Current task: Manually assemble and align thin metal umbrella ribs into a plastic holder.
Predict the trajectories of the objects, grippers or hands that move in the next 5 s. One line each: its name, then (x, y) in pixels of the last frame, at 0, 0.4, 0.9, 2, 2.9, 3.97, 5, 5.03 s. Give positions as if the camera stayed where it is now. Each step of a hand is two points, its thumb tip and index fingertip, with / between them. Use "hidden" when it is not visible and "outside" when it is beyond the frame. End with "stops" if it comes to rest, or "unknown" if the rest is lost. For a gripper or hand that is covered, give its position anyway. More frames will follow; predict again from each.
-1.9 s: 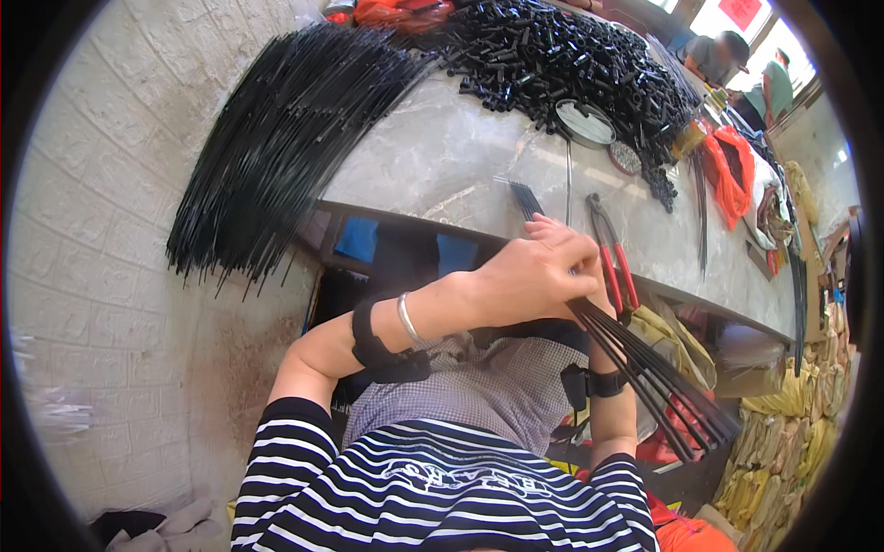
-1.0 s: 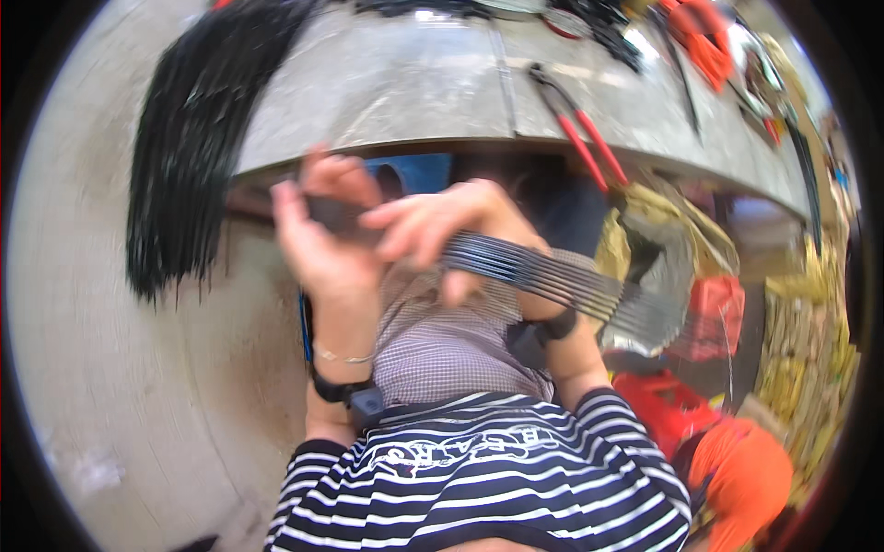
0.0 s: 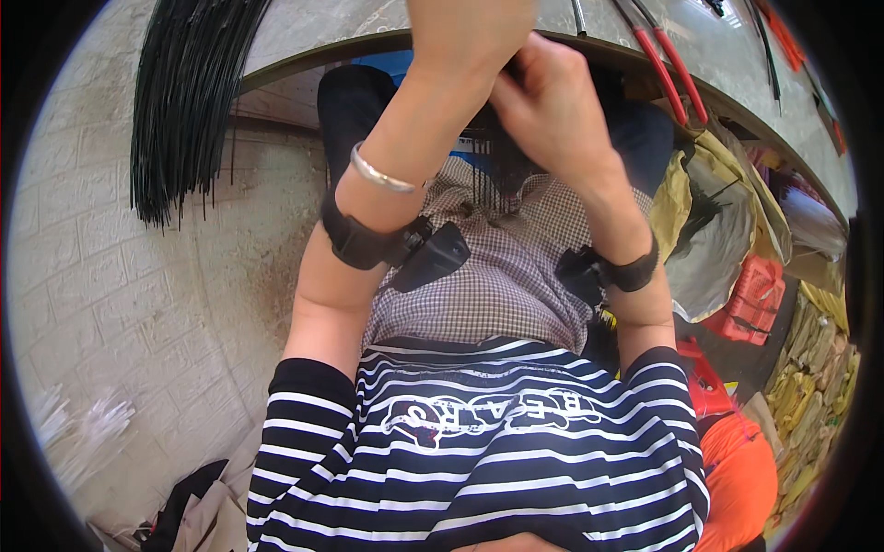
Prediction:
wired bundle of black umbrella ribs: (486, 121) (518, 95) (558, 70) (537, 89) (532, 116) (528, 110) stops
left hand: outside outside (549, 54)/outside (542, 25)/(561, 49) (531, 57)/(525, 48) (495, 29)/(489, 22) outside/(479, 3) outside/(480, 3)
right hand: (482, 67)/(483, 47) (503, 59)/(505, 63) (522, 119)/(515, 116) outside (516, 96)/(510, 103) (513, 96)/(506, 98) (509, 98)/(502, 104) (509, 98)/(502, 104)

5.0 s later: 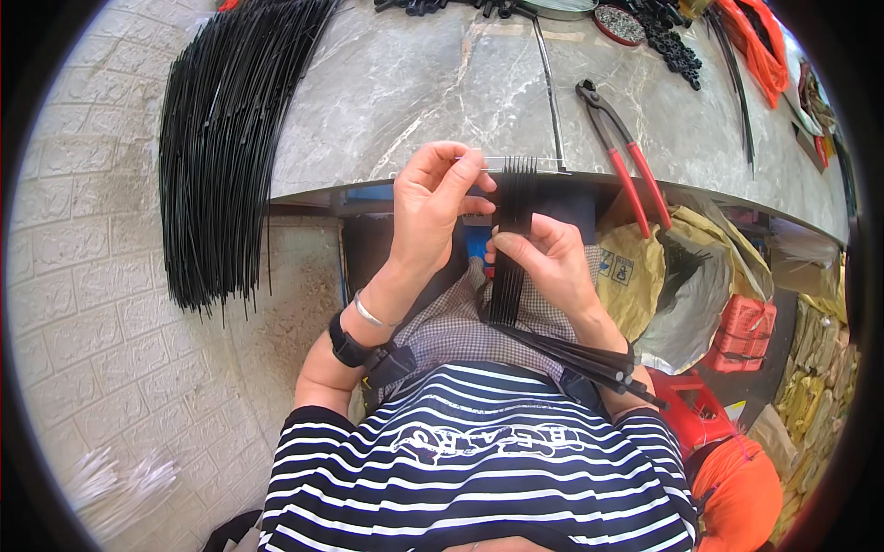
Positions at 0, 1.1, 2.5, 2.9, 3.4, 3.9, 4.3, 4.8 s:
black plastic rib holder: hidden hidden hidden hidden hidden (376, 14) (403, 100) (440, 134)
left hand: (470, 155)/(475, 152) (498, 185)/(498, 177) (494, 206)/(498, 190) (490, 203)/(487, 188) (390, 22)/(382, 18) (377, 21)/(366, 20) (401, 105)/(399, 91) (435, 138)/(433, 129)
right hand: (501, 237)/(495, 240) (501, 239)/(494, 237) (497, 236)/(487, 234) (494, 234)/(487, 237) (510, 230)/(503, 234) (520, 228)/(514, 231) stops

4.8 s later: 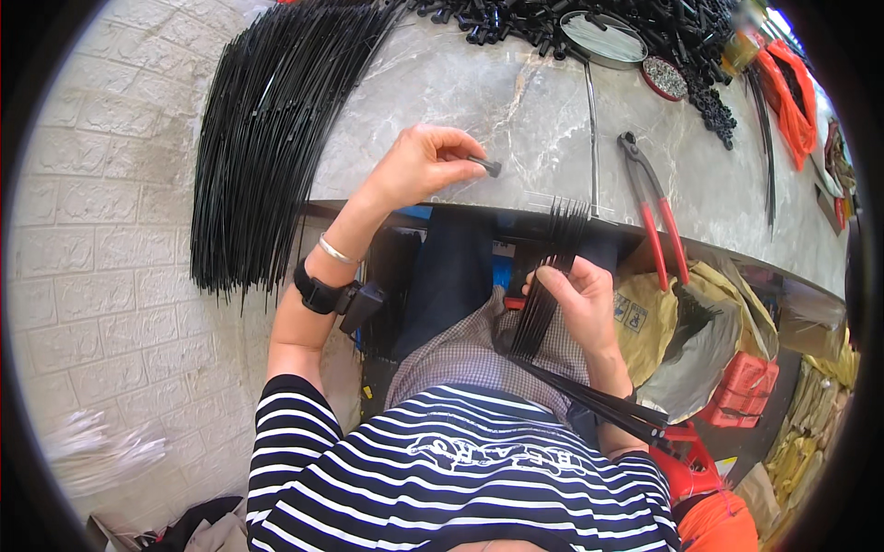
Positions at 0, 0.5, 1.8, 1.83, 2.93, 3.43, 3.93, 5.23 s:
wired bundle of black umbrella ribs: (546, 293) (546, 290) (527, 298) (527, 298) (518, 323) (528, 308) (524, 313) (515, 314)
black plastic rib holder: (485, 166) (487, 165) (510, 196) (510, 197) hidden (503, 236) (510, 216) (503, 224)
left hand: (480, 169)/(478, 160) (488, 176)/(495, 168) (501, 194)/(519, 200) (501, 195)/(519, 200) (521, 363)/(527, 367) (496, 234)/(514, 235) (496, 214)/(516, 215) (501, 245)/(517, 228)
right hand: (543, 271)/(537, 271) (543, 273)/(537, 273) (519, 280)/(514, 283) (519, 281)/(514, 284) (512, 323)/(505, 319) (523, 296)/(514, 290) (518, 303)/(509, 301) (509, 303)/(503, 304)

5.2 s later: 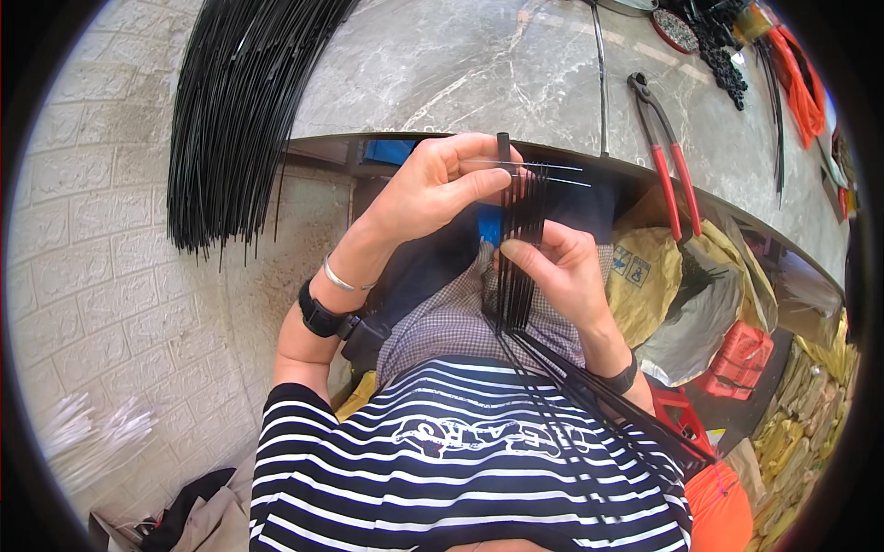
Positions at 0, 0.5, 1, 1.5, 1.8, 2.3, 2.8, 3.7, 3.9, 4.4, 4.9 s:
wired bundle of black umbrella ribs: (518, 257) (517, 263) (511, 268) (510, 272) (512, 272) (506, 273) (524, 249) (521, 208) (515, 215) (499, 222) (482, 236)
black plastic rib holder: (506, 155) (501, 163) (504, 170) (496, 172) (496, 171) (490, 171) (535, 155) (554, 144) (550, 149) (525, 153) (507, 171)
left hand: (504, 177)/(521, 160) (500, 184)/(517, 167) (494, 189)/(510, 167) (488, 195)/(504, 167) (487, 195)/(506, 167) (477, 193)/(496, 167) (518, 179)/(538, 154) (523, 131)/(540, 123) (525, 135)/(545, 126) (520, 193)/(530, 163) (497, 210)/(517, 180)
right hand: (510, 245)/(504, 246) (504, 252)/(499, 250) (500, 258)/(496, 258) (512, 237)/(503, 225) (513, 239)/(501, 227) (507, 236)/(497, 229) (538, 223)/(516, 202) (531, 207)/(533, 193) (528, 214)/(529, 198) (519, 218)/(514, 206) (504, 236)/(508, 222)

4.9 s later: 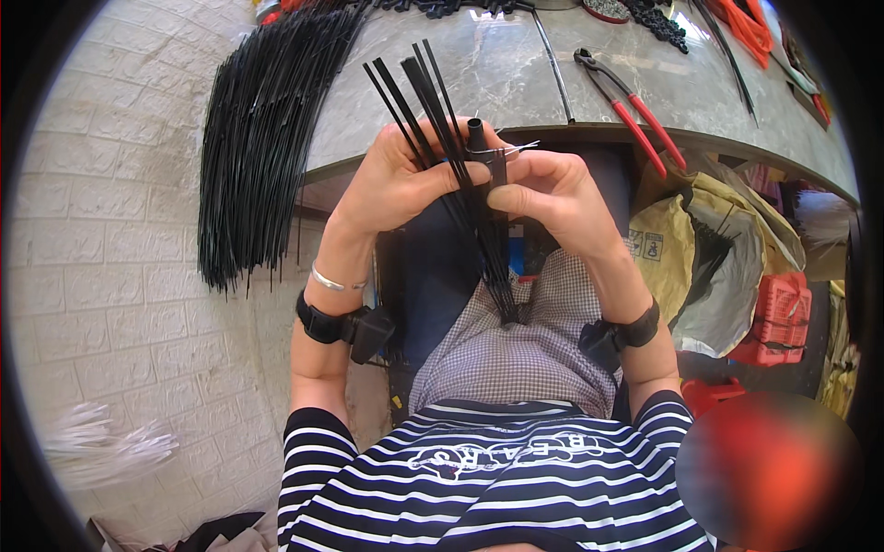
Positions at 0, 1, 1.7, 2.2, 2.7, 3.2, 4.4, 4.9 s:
wired bundle of black umbrella ribs: (472, 204) (465, 204) (462, 204) (462, 204) (462, 202) (462, 203) (457, 206) (486, 192)
black plastic rib holder: (478, 141) (472, 131) (468, 134) (463, 138) (462, 130) (464, 130) (462, 138) (481, 134)
left hand: (478, 176)/(489, 147) (479, 165)/(477, 109) (464, 161)/(469, 107) (457, 166)/(475, 119) (459, 155)/(463, 110) (459, 157)/(465, 111) (463, 170)/(468, 121) (466, 149)/(511, 126)
right hand: (492, 200)/(494, 192) (497, 187)/(495, 178) (493, 191)/(492, 182) (487, 191)/(496, 183) (488, 185)/(491, 172) (490, 181)/(492, 172) (484, 204)/(473, 218) (511, 198)/(481, 236)

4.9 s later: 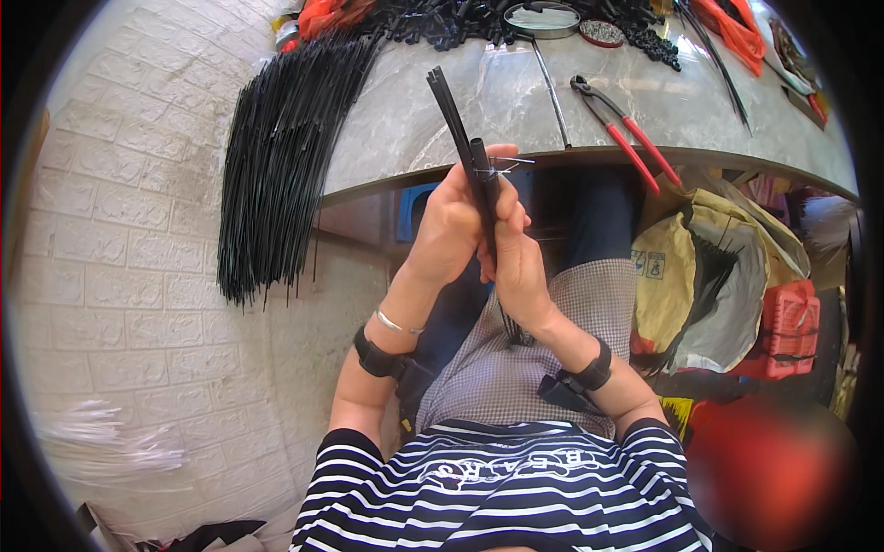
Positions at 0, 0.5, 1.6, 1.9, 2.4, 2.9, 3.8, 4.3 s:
wired bundle of black umbrella ribs: (488, 214) (358, 221) (449, 188) (430, 167) (434, 162) (435, 162) (448, 171) (448, 172)
black plastic rib holder: (481, 160) (313, 181) (451, 176) (433, 158) (436, 150) (440, 158) (455, 173) (453, 166)
red-handled pliers: (620, 127) (620, 127) (620, 127) (620, 127) (609, 128) (521, 234) (535, 242) (523, 233)
left hand: (466, 174)/(509, 153) (301, 164)/(319, 166) (403, 182)/(463, 120) (404, 163)/(465, 127) (402, 144)/(471, 133) (403, 158)/(475, 132) (420, 174)/(496, 151) (416, 155)/(490, 160)
right hand: (511, 219)/(486, 256) (572, 206)/(563, 196) (476, 200)/(472, 176) (537, 172)/(551, 139) (624, 172)/(618, 152) (569, 267)/(534, 253) (563, 298)/(563, 267) (534, 266)/(538, 230)

